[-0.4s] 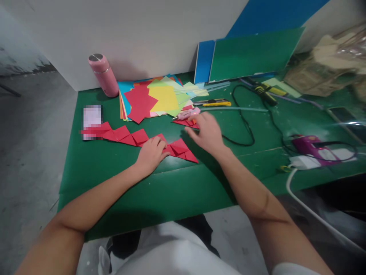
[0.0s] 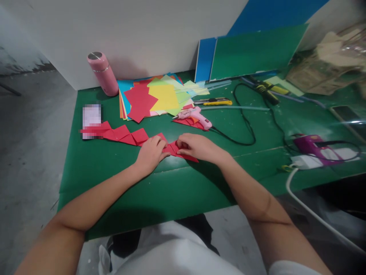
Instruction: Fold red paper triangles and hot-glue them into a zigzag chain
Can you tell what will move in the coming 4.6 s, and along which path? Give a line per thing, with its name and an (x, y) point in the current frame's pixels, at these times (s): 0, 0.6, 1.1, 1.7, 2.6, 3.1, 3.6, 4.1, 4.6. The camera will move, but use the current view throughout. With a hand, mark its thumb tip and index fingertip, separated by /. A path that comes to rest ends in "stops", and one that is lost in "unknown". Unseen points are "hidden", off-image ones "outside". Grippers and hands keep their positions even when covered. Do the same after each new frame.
pink hot glue gun: (194, 115) (194, 115) (194, 115) (194, 115) (195, 114) (201, 103) (200, 107) stops
red paper zigzag chain: (140, 137) (140, 136) (140, 136) (141, 131) (136, 130) (135, 129) (134, 129) (132, 129) (127, 128)
folded red paper triangle: (188, 123) (188, 123) (188, 123) (188, 123) (188, 123) (188, 123) (192, 119) (187, 126) (186, 133)
left hand: (170, 153)/(163, 147) (170, 153)/(167, 149) (171, 150)/(167, 149) (171, 150)/(166, 149) (164, 140)/(162, 142) (165, 146)/(163, 142) (163, 147)/(167, 142) (162, 145)/(162, 146) (156, 141)/(156, 142)
right hand: (179, 151)/(182, 149) (179, 152)/(182, 150) (183, 152)/(179, 151) (184, 151)/(177, 151) (198, 123)/(201, 117) (206, 114)/(203, 111) (198, 114)/(197, 114) (187, 127)/(186, 125) (185, 133)/(187, 134)

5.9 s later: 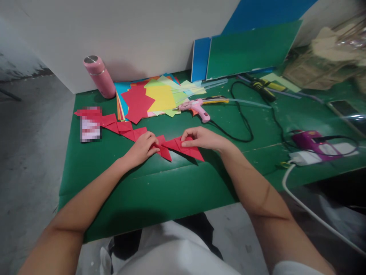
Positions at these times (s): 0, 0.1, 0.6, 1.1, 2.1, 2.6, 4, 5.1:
pink hot glue gun: (196, 108) (196, 108) (196, 108) (196, 108) (196, 108) (196, 108) (181, 130) (179, 132)
red paper zigzag chain: (125, 129) (125, 129) (126, 129) (130, 132) (134, 134) stops
folded red paper triangle: (184, 147) (182, 149) (179, 154) stops
left hand: (158, 147)/(157, 147) (159, 148)/(156, 147) (164, 157)/(156, 150) (165, 156)/(156, 150) (167, 150)/(165, 150) (169, 153)/(165, 152) (163, 154)/(159, 150) (164, 155)/(160, 150)
right hand: (181, 146)/(182, 143) (178, 147)/(180, 145) (173, 153)/(170, 148) (172, 157)/(170, 150) (174, 155)/(171, 150) (174, 155)/(172, 150) (183, 136)/(185, 126) (182, 137)/(182, 125)

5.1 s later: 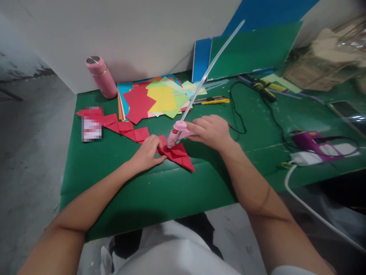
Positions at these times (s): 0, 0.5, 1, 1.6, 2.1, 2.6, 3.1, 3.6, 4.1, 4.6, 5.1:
pink hot glue gun: (180, 132) (180, 136) (181, 138) (224, 89) (211, 108) stops
right hand: (183, 137)/(183, 126) (189, 126)/(184, 128) (193, 128)/(184, 130) (221, 109)/(229, 94) (213, 119)/(216, 109) (216, 113)/(220, 104) (250, 120)/(250, 121) (258, 122)/(255, 116) (238, 112)/(233, 107) (174, 154)/(180, 154) (174, 155)/(173, 151)

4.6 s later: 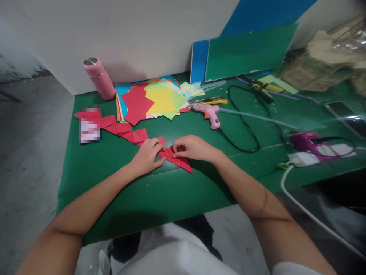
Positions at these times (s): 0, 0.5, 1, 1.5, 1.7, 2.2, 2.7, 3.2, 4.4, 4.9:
left hand: (164, 156)/(164, 152) (163, 153)/(165, 151) (164, 154)/(165, 155) (157, 167)/(165, 158) (154, 151)/(156, 155) (157, 149)/(155, 151) (155, 142)/(153, 148) (159, 149)/(154, 149) (41, 172)/(35, 163) (110, 138)/(113, 130)
right hand: (173, 156)/(178, 155) (172, 156)/(172, 153) (171, 157)/(168, 159) stops

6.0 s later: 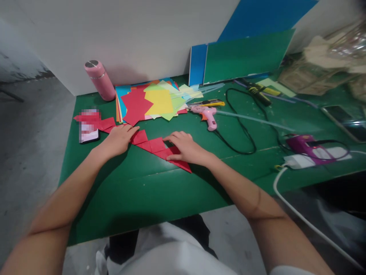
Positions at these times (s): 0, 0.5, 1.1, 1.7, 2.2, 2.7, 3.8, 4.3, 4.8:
red paper zigzag chain: (134, 137) (134, 136) (130, 121) (148, 125) (158, 122) (161, 128) (159, 131) (160, 151) (165, 154)
left hand: (128, 138)/(138, 129) (126, 137)/(132, 133) (124, 120)/(131, 122) (136, 124)/(139, 127) (145, 128)/(153, 126) (151, 136)/(154, 127) (138, 139)/(139, 139) (138, 138)/(140, 140) (147, 146)/(143, 151)
right hand: (166, 158)/(163, 142) (166, 159)/(165, 141) (175, 135)/(169, 135) (199, 117)/(196, 118) (196, 114)/(210, 106) (206, 111)/(195, 110) (209, 108)/(200, 112) (200, 114)/(190, 114) (178, 138)/(170, 136)

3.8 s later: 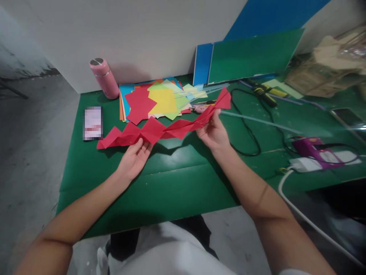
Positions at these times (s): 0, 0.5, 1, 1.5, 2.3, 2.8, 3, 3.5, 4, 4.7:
red paper zigzag chain: (163, 131) (164, 150) (168, 153) (165, 152) (164, 153) (165, 153) stops
left hand: (141, 138)/(142, 138) (141, 136)/(144, 139) (150, 145)/(146, 150) (148, 143)/(143, 148) (143, 145)/(146, 147) (154, 151)/(146, 152) (153, 146)/(147, 150) (152, 147)/(150, 149) (163, 157)/(158, 150) (162, 159)/(160, 152)
right hand: (214, 108)/(204, 111) (205, 114)/(195, 113) (182, 138)/(173, 136) (181, 136)/(175, 137) (181, 135)/(179, 136) (177, 141)/(175, 145) (178, 148)/(173, 147) (174, 152)/(172, 148) (173, 150)/(173, 148) (174, 149)/(174, 150)

